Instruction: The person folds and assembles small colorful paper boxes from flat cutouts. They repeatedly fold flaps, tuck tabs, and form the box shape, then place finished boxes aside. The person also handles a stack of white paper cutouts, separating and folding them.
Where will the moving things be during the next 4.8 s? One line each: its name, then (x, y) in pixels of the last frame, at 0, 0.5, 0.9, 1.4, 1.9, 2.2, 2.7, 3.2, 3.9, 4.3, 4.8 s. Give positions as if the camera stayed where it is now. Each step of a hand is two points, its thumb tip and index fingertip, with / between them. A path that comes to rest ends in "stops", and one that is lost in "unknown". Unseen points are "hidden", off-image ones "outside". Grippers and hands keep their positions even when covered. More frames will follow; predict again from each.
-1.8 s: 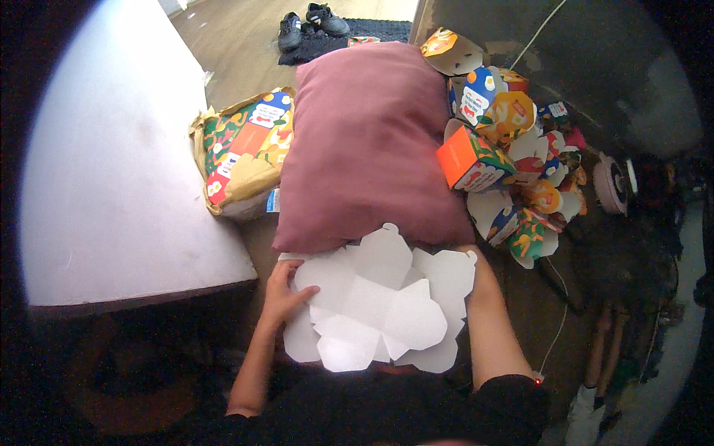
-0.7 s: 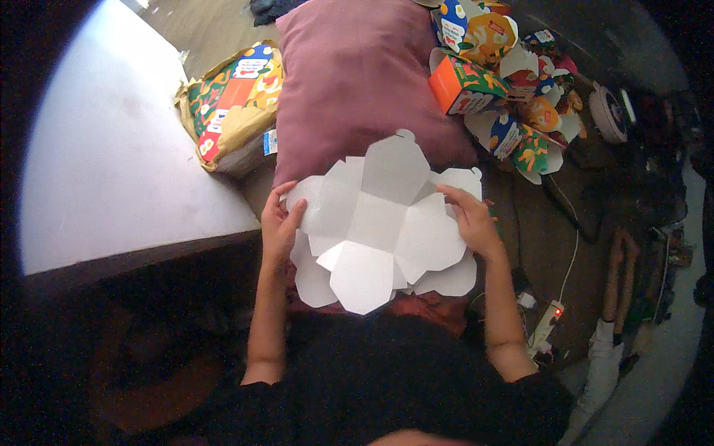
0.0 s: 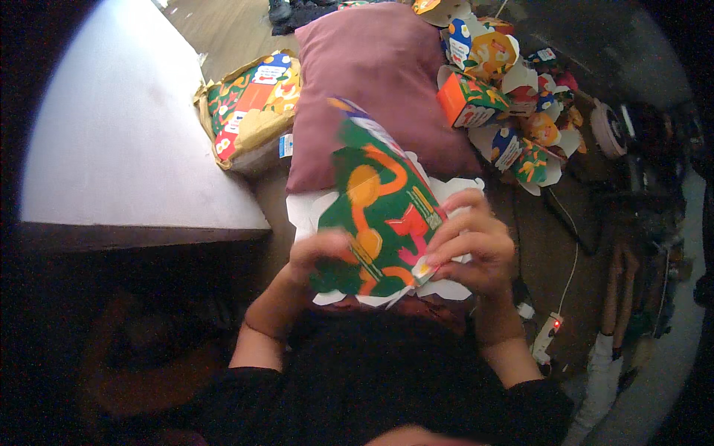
colorful paper box cutout with white inside: (382, 212) (384, 214) (387, 213) (387, 254) (406, 275) (406, 282) (412, 259) (373, 267) (375, 230) (388, 248) (392, 238)
left hand: (333, 228)/(401, 197) (377, 238)/(391, 229) (371, 231)/(385, 225) (374, 245)/(386, 238) (389, 271)/(408, 241) (400, 271)/(412, 254) (414, 288)/(423, 231) (371, 279)/(408, 234) (382, 259)/(386, 241) (392, 267)/(391, 228) (391, 251)/(399, 243)
right hand: (431, 284)/(433, 255) (437, 249)/(446, 253) (434, 252)/(442, 254) (410, 275)/(437, 211) (448, 234)/(444, 219) (446, 259)/(434, 245) (442, 278)/(441, 252) (427, 298)/(424, 278) (424, 272)/(440, 229) (424, 288)/(440, 196) (434, 267)/(443, 264)

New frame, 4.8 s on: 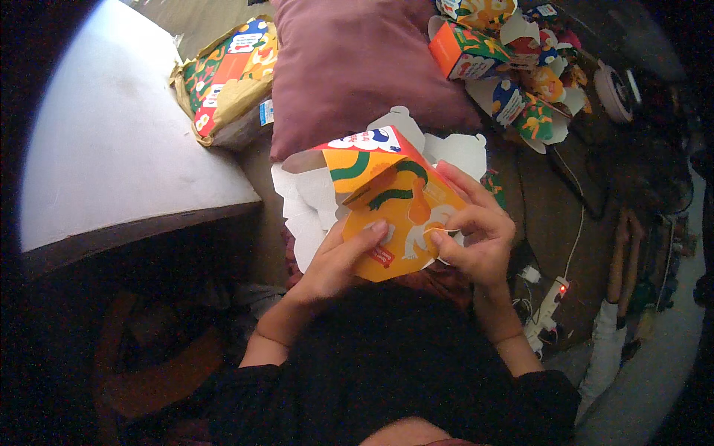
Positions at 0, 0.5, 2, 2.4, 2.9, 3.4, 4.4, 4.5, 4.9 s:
colorful paper box cutout with white inside: (385, 203) (385, 214) (404, 249) (399, 268) outside outside hidden hidden hidden
colorful paper box cutout with white inside: (399, 125) (399, 125) (399, 125) (399, 125) (399, 125) (376, 198) (375, 210) (377, 207) (391, 228)
left hand: (382, 220)/(392, 209) (381, 240)/(390, 204) (401, 266)/(399, 211) (401, 308)/(431, 288) (350, 171)/(323, 132) (343, 196)/(327, 171) (331, 171)/(324, 157) (331, 171)/(326, 159) (361, 210)/(371, 189)
right hand: (433, 236)/(443, 231) (443, 261)/(442, 164) (443, 235)/(432, 211) (451, 307)/(427, 199) (537, 6)/outside (444, 158)/(460, 110) (462, 193)/(448, 176) (456, 191)/(437, 180) (451, 225)/(453, 207)

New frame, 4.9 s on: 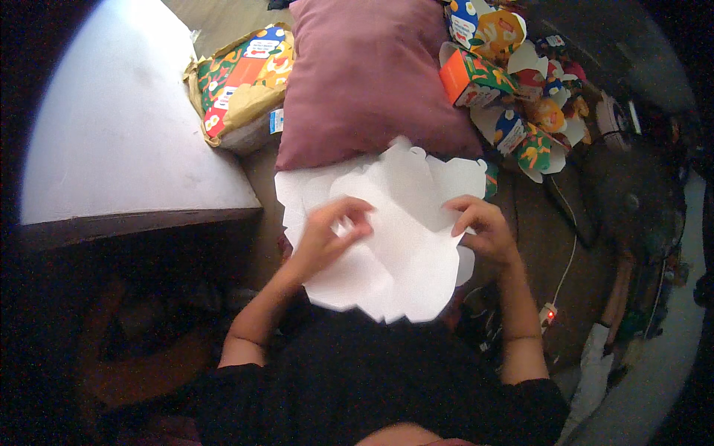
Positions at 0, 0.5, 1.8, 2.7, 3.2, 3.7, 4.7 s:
colorful paper box cutout with white inside: (390, 245) (357, 202) (396, 251) (397, 249) (349, 230) (367, 215) (388, 263)
left hand: (361, 226)/(371, 206) (374, 280)/(381, 232) (376, 271)/(398, 229) (318, 232)/(398, 214) (268, 208)/(352, 183) (379, 258)/(373, 227) (377, 279)/(380, 234)
right hand: (446, 247)/(449, 230) (415, 259)/(424, 252) (440, 221)/(437, 201) (430, 268)/(432, 247) (404, 282)/(407, 264) (410, 252)/(429, 248) (408, 243)/(402, 216)

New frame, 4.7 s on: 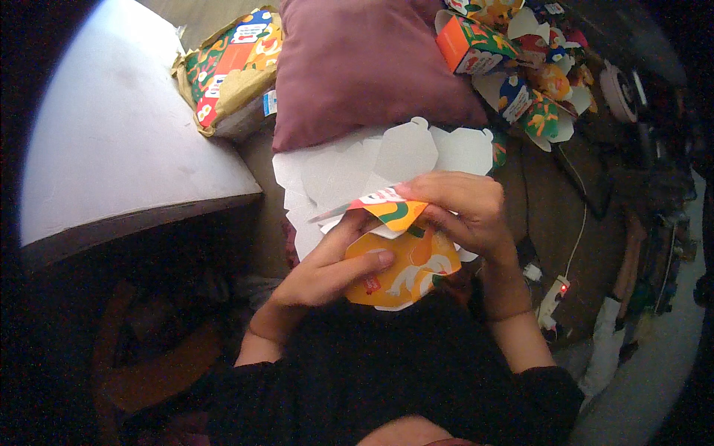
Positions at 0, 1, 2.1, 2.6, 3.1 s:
colorful paper box cutout with white inside: (390, 243) (412, 259) hidden hidden hidden
colorful paper box cutout with white inside: (385, 173) (385, 173) (385, 173) (379, 204) (391, 194)
left hand: (384, 259)/(384, 210) (406, 249)/(416, 224) (337, 181)/(311, 149) (336, 186)/(309, 157) (320, 158)/(301, 141)
right hand: (414, 219)/(405, 190) (455, 233)/(444, 224) (601, 15)/outside (443, 201)/(442, 189) (468, 198)/(450, 187)

